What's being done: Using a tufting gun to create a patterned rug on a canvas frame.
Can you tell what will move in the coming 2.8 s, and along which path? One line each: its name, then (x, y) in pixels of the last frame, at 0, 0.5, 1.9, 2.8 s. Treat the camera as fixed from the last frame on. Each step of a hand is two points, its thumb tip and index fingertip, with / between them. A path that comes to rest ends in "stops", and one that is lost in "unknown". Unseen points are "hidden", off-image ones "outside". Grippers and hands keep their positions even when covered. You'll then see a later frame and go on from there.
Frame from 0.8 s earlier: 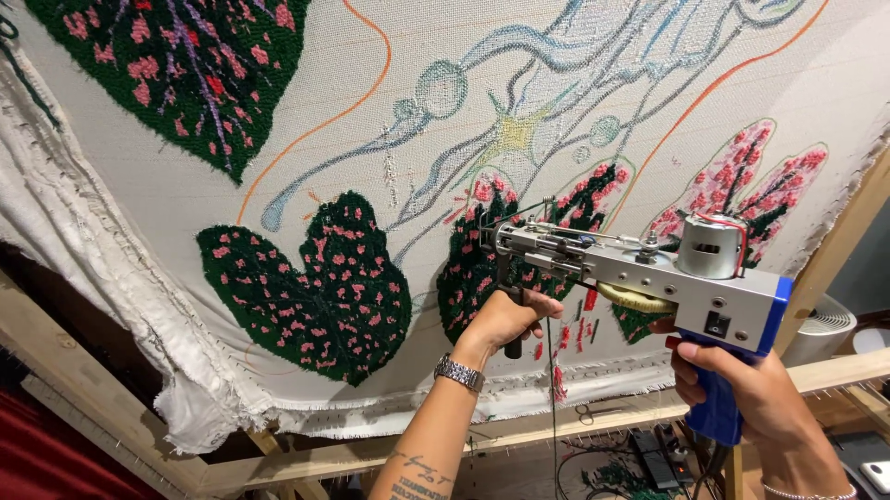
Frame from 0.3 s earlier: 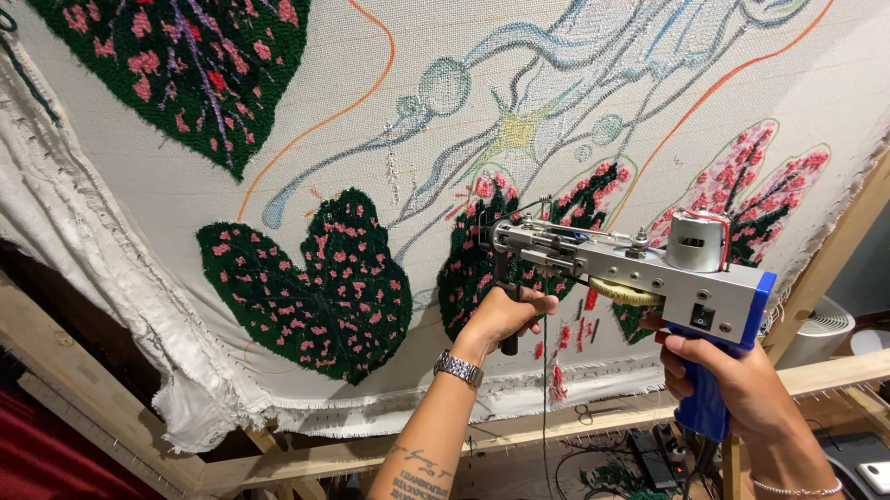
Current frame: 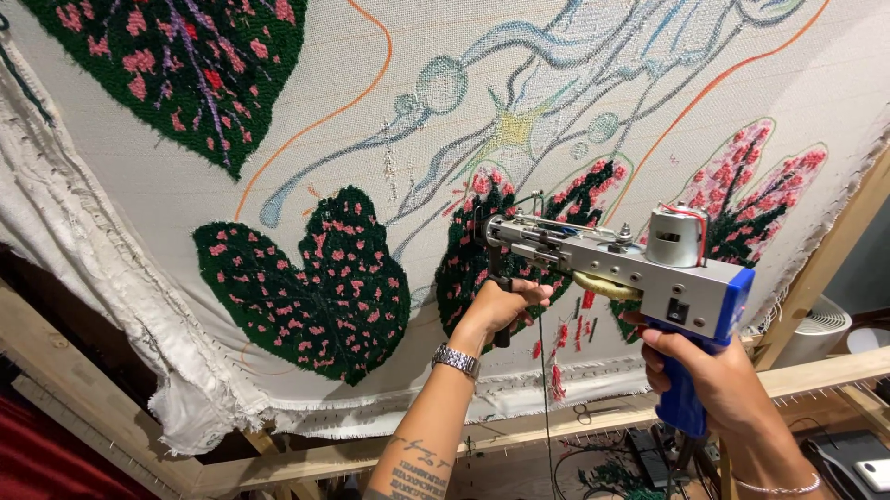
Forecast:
silver and blue tufting gun: (637, 275) (596, 273) (653, 271) (711, 263)
left hand: (547, 291)/(548, 292) (521, 269)/(518, 277) (542, 278)/(545, 267) (557, 283)/(561, 289)
right hand: (649, 335)/(644, 329) (600, 329)/(599, 323) (672, 336)/(665, 329) (735, 340)/(698, 325)

